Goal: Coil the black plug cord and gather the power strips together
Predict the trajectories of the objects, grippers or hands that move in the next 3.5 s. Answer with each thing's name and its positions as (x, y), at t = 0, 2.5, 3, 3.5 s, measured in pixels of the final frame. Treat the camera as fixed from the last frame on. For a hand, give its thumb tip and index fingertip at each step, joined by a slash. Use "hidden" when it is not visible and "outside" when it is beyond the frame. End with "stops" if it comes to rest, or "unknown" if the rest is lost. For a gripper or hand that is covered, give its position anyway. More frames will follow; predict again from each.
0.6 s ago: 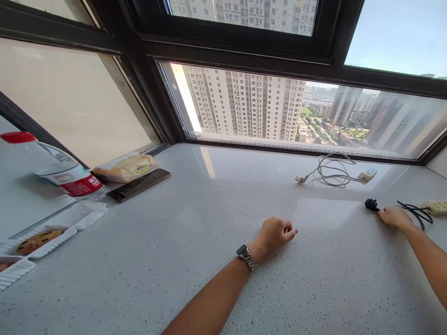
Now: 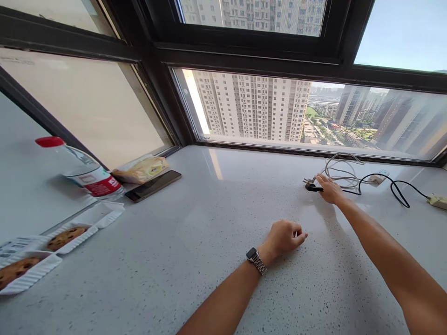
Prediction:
black and grey plug cords: (323, 189) (297, 223) stops
left hand: (305, 235)/(298, 241) (297, 216)/(295, 224) stops

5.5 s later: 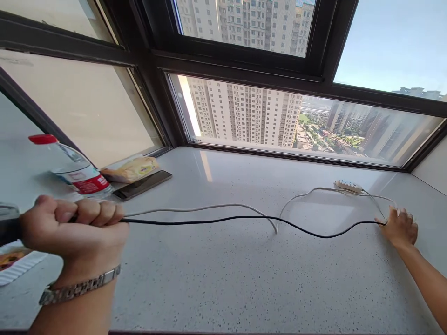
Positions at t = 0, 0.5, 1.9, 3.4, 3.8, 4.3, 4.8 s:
black and grey plug cords: (210, 217) (266, 215) (271, 200) (272, 208) (260, 211) (257, 204) (270, 216)
large cream power strip: (400, 218) (389, 228) stops
left hand: (67, 191)/(83, 224) (254, 196)/(244, 213) (251, 201)/(239, 213) (281, 230)/(285, 216) (266, 217)/(265, 220) (234, 199)/(233, 205) (251, 205)/(249, 214)
right hand: (377, 212)/(388, 206) (291, 239)/(299, 205) (296, 216)/(304, 223) (287, 230)/(290, 236) (286, 227)/(292, 232) (323, 206)/(327, 214) (275, 232)/(279, 211)

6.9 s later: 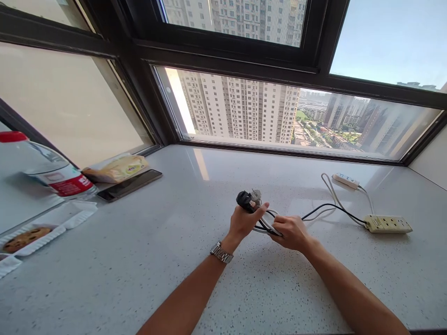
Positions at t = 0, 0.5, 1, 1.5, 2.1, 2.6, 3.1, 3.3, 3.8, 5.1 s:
black and grey plug cords: (266, 224) (264, 231) (275, 221) (278, 207) (276, 205) (271, 215) (272, 229) (273, 231) (277, 237) (282, 219)
left hand: (265, 205)/(258, 216) (265, 211)/(266, 201) (278, 244)/(278, 238) (276, 214)/(279, 218) (268, 203)/(267, 208) (267, 208)/(268, 197) (271, 215)/(273, 208) (275, 222)/(274, 218) (280, 230)/(281, 223) (252, 195)/(251, 198)
right hand: (269, 232)/(276, 234) (266, 240)/(274, 239) (279, 217)/(281, 219) (283, 208)/(285, 213) (288, 202)/(289, 210) (283, 206)/(285, 220) (277, 223)/(290, 239) (278, 227)/(292, 242) (281, 215)/(285, 230) (308, 202)/(303, 199)

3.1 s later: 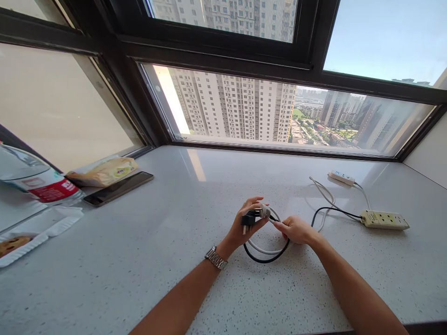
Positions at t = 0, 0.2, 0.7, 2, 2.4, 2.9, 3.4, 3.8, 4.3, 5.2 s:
black and grey plug cords: (267, 229) (268, 231) (273, 237) (277, 219) (273, 221) (281, 209) (284, 211) (282, 210) (267, 207) (246, 199)
large cream power strip: (384, 221) (384, 221) (384, 221) (384, 221) (384, 221) (384, 221) (384, 221) (361, 233) (307, 214) (275, 224)
small white power strip with blue sockets: (342, 178) (342, 178) (342, 178) (342, 178) (342, 178) (342, 178) (342, 178) (342, 178) (342, 178) (331, 181)
left hand: (266, 215)/(268, 208) (270, 222)/(269, 217) (275, 230)/(276, 222) (246, 195)/(245, 198) (244, 195)/(244, 197) (204, 185)/(204, 190) (225, 192)/(224, 201) (228, 189)/(225, 192) (241, 196)/(235, 193) (233, 191)/(234, 189)
right hand: (272, 222)/(286, 238) (274, 226)/(288, 242) (276, 215)/(281, 230) (303, 200)/(298, 197) (287, 208)/(291, 212) (305, 195)/(309, 205) (334, 214)/(334, 208) (368, 212)/(373, 208) (312, 187)/(309, 188) (355, 203)/(357, 204)

